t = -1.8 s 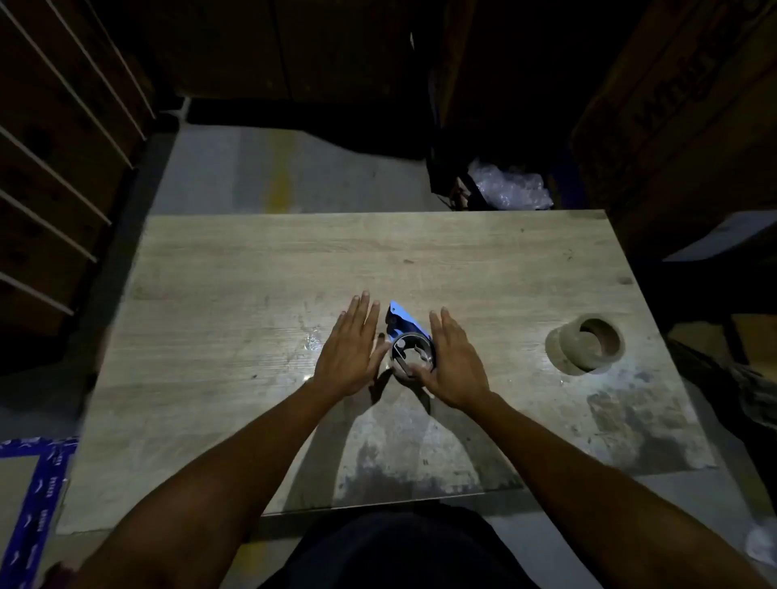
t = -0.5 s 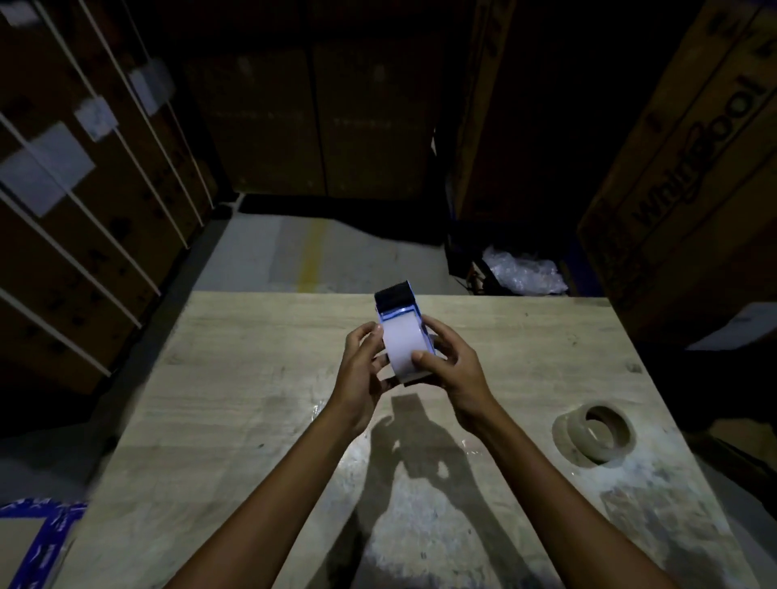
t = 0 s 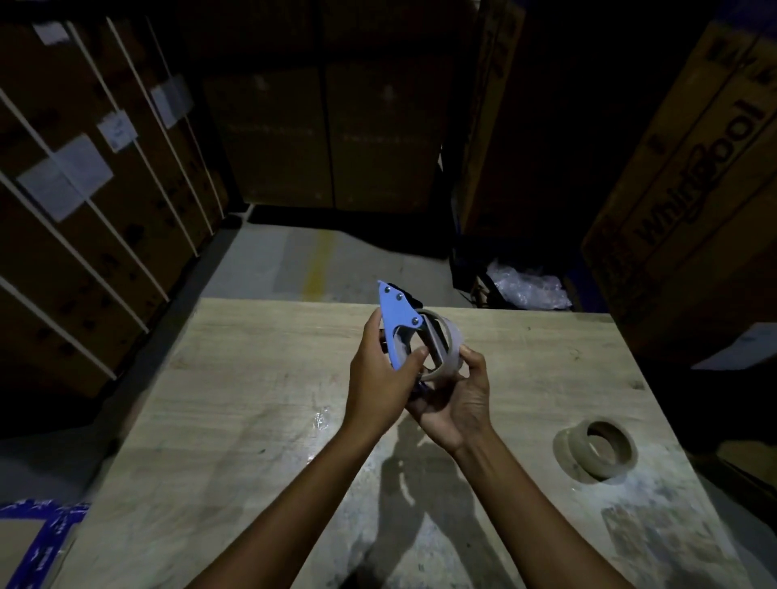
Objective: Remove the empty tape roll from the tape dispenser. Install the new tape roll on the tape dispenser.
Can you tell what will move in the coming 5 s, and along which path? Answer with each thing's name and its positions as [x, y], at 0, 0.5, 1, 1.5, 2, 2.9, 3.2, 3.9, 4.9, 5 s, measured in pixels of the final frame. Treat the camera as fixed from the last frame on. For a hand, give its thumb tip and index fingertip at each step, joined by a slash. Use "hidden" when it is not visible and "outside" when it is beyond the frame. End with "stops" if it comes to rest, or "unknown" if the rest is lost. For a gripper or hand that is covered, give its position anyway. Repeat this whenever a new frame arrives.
blue tape dispenser: [402, 325] [406, 313] [410, 316] [393, 329] [390, 320] [381, 325] [378, 333] [377, 336] [374, 423] [374, 423]
empty cardboard tape core: [439, 347] [419, 346] [416, 353] [416, 356] [421, 339] [418, 340] [431, 334] [449, 337] [421, 412] [419, 412]
left hand: [423, 347]/[395, 305] [398, 326]/[394, 310] [393, 314]/[399, 321] [388, 317]/[377, 319] [381, 315]/[379, 317] [384, 318]/[355, 318] [372, 320]/[359, 323] [364, 321]/[365, 328] [371, 411]/[360, 424] [366, 409]/[351, 423]
right hand: [448, 351]/[409, 341] [428, 350]/[424, 318] [393, 378]/[451, 307] [415, 386]/[425, 301] [416, 337]/[445, 309] [391, 369]/[434, 308] [408, 349]/[447, 316] [458, 329]/[431, 334] [395, 418]/[442, 403] [395, 422]/[441, 401]

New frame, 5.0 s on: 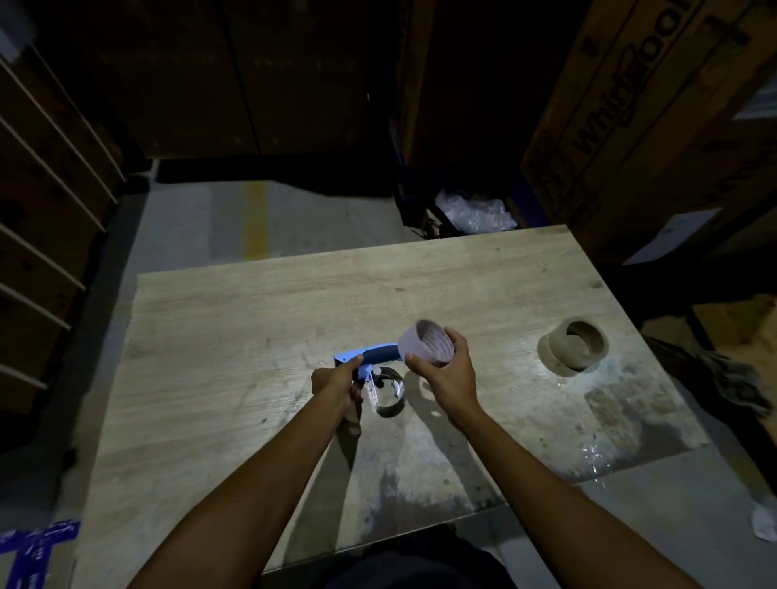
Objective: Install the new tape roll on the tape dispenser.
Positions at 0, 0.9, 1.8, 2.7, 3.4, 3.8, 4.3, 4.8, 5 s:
empty cardboard tape core: [426, 345] [504, 304] [536, 287] [533, 296] stops
full roll of clear tape: [578, 344] [578, 344] [578, 344] [575, 336] [526, 307] [486, 292] [455, 305] [441, 299] [419, 309]
left hand: [365, 354]/[350, 372] [477, 292]/[480, 292] [522, 294]/[523, 284] [517, 316]/[513, 310] [513, 304]/[510, 295] [504, 294]/[489, 280] [490, 316]/[477, 309] [434, 324]/[442, 299] [405, 334]/[424, 292]
right hand: [406, 359]/[443, 330] [484, 319]/[524, 282] [528, 294]/[551, 271] [554, 345]/[589, 310] [522, 306]/[535, 284] [496, 295]/[471, 290] [482, 299]/[434, 293] [436, 323]/[455, 255] [399, 340]/[436, 258]

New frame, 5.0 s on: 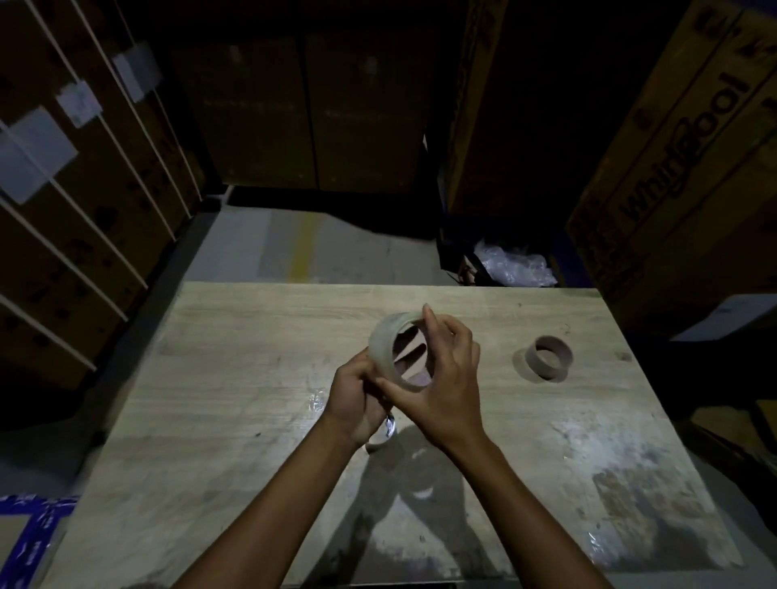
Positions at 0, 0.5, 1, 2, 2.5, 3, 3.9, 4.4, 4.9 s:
blue tape dispenser: [381, 429] [381, 429] [381, 429] [388, 388] [396, 360] [394, 352] [388, 346] [368, 328] [372, 315]
full roll of clear tape: [403, 351] [394, 366] [422, 404] [436, 389] [452, 373] [451, 372] [440, 356] [410, 349] [389, 361]
left hand: [387, 373]/[414, 335] [365, 388]/[394, 363] [330, 414]/[329, 387] [378, 385]/[371, 376] [391, 350]/[385, 351] [400, 344]/[395, 339] [397, 353]/[405, 346] [384, 341]/[376, 319] [360, 333]/[389, 323]
right hand: [376, 377]/[425, 304] [372, 379]/[421, 329] [403, 409]/[447, 382] [434, 380]/[440, 369] [456, 361]/[443, 359] [455, 361]/[445, 361] [439, 344]/[439, 326] [394, 358]/[433, 302] [382, 360]/[398, 321]

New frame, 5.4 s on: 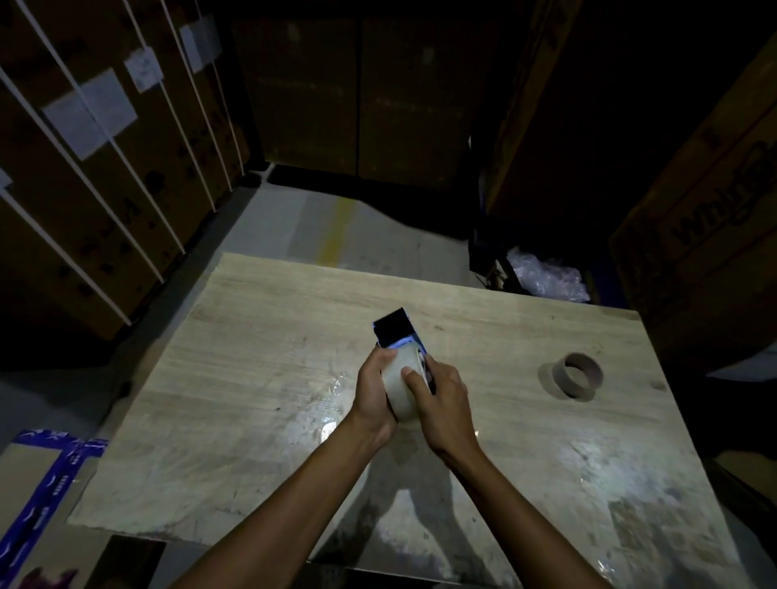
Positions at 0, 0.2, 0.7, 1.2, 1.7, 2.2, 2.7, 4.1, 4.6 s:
blue tape dispenser: [399, 339] [401, 336] [403, 328] [410, 323] [424, 324] [437, 322] [443, 319] [468, 301] [460, 306]
full roll of clear tape: [407, 381] [407, 376] [400, 370] [407, 370] [419, 372] [431, 370] [437, 370] [463, 355] [467, 363]
left hand: [399, 356]/[421, 356] [409, 361]/[409, 341] [410, 353]/[401, 314] [418, 359]/[411, 313] [430, 362]/[420, 317] [444, 360]/[433, 315] [450, 357]/[436, 312] [482, 361]/[460, 298] [478, 324]/[468, 285]
right hand: [408, 369]/[410, 355] [417, 367]/[417, 350] [414, 347]/[424, 324] [411, 339]/[407, 335] [424, 331]/[424, 335] [445, 328]/[439, 334] [447, 326]/[445, 333] [474, 257]/[478, 266] [465, 266]/[467, 274]

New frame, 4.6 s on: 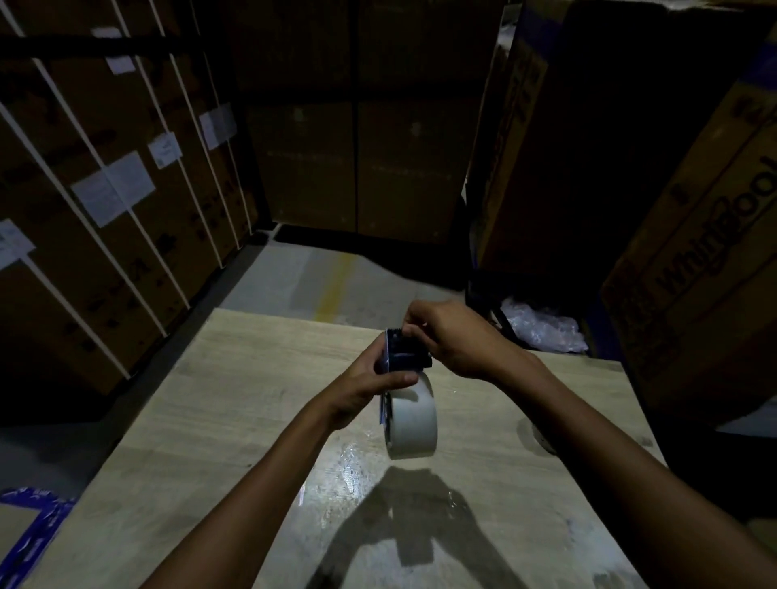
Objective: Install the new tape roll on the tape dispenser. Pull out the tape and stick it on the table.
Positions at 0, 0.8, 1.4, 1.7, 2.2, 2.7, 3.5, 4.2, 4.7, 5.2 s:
blue tape dispenser: [404, 361] [393, 333] [399, 371] [399, 381] [393, 371] [388, 361] [373, 356] [378, 424] [419, 494] [486, 521]
full roll of clear tape: [410, 417] [394, 395] [395, 440] [389, 452] [382, 444] [383, 432] [386, 421] [410, 479] [458, 543] [530, 568]
left hand: [417, 378]/[415, 341] [365, 303]/[410, 320] [378, 338]/[429, 352] [374, 344]/[427, 360] [371, 337]/[411, 346] [369, 332]/[395, 337] [334, 294]/[376, 327] [352, 363]/[361, 357] [405, 427]/[416, 418] [449, 448]/[451, 453]
right hand: [403, 323]/[408, 330] [395, 272]/[395, 282] [405, 245]/[405, 256] [400, 264]/[401, 274] [394, 331]/[389, 344] [392, 344]/[395, 350] [389, 377]/[352, 400] [413, 410]/[387, 417] [462, 474]/[462, 503] [518, 497]/[517, 509]

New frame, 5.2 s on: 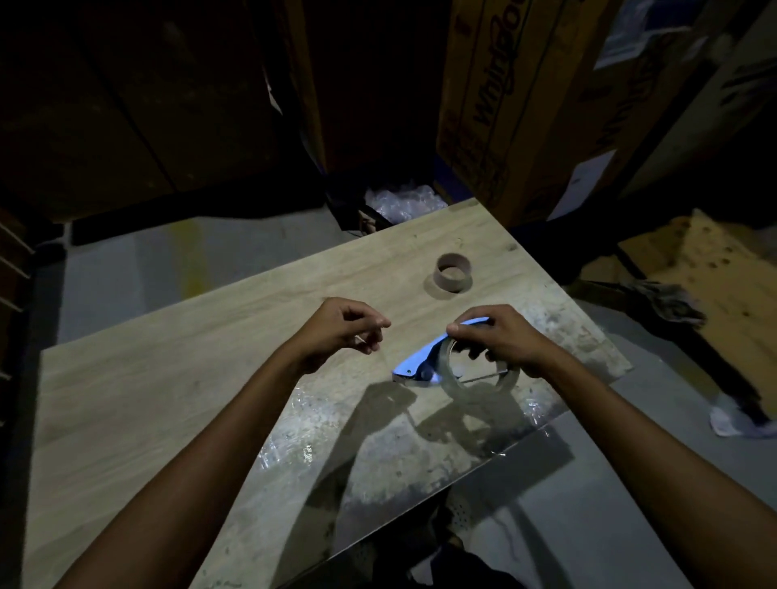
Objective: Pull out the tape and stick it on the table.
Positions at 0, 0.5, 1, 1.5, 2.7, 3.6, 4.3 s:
blue tape dispenser: [435, 359] [494, 351] [528, 336] [542, 332] [527, 342] [493, 359] [528, 382]
full roll of clear tape: [478, 368] [526, 362] [554, 353] [568, 347] hidden hidden hidden
left hand: [380, 327]/[384, 329] [426, 343]/[431, 339] [453, 336]/[455, 335] [477, 341]/[483, 340] [503, 377]/[500, 348] [522, 390]/[501, 355] [527, 395]/[520, 369]
right hand: [449, 326]/[452, 336] [494, 347]/[501, 326] [529, 345]/[537, 324] [546, 347]/[550, 327] [530, 359]/[533, 339] [468, 329]/[465, 326] [502, 369]/[500, 354]

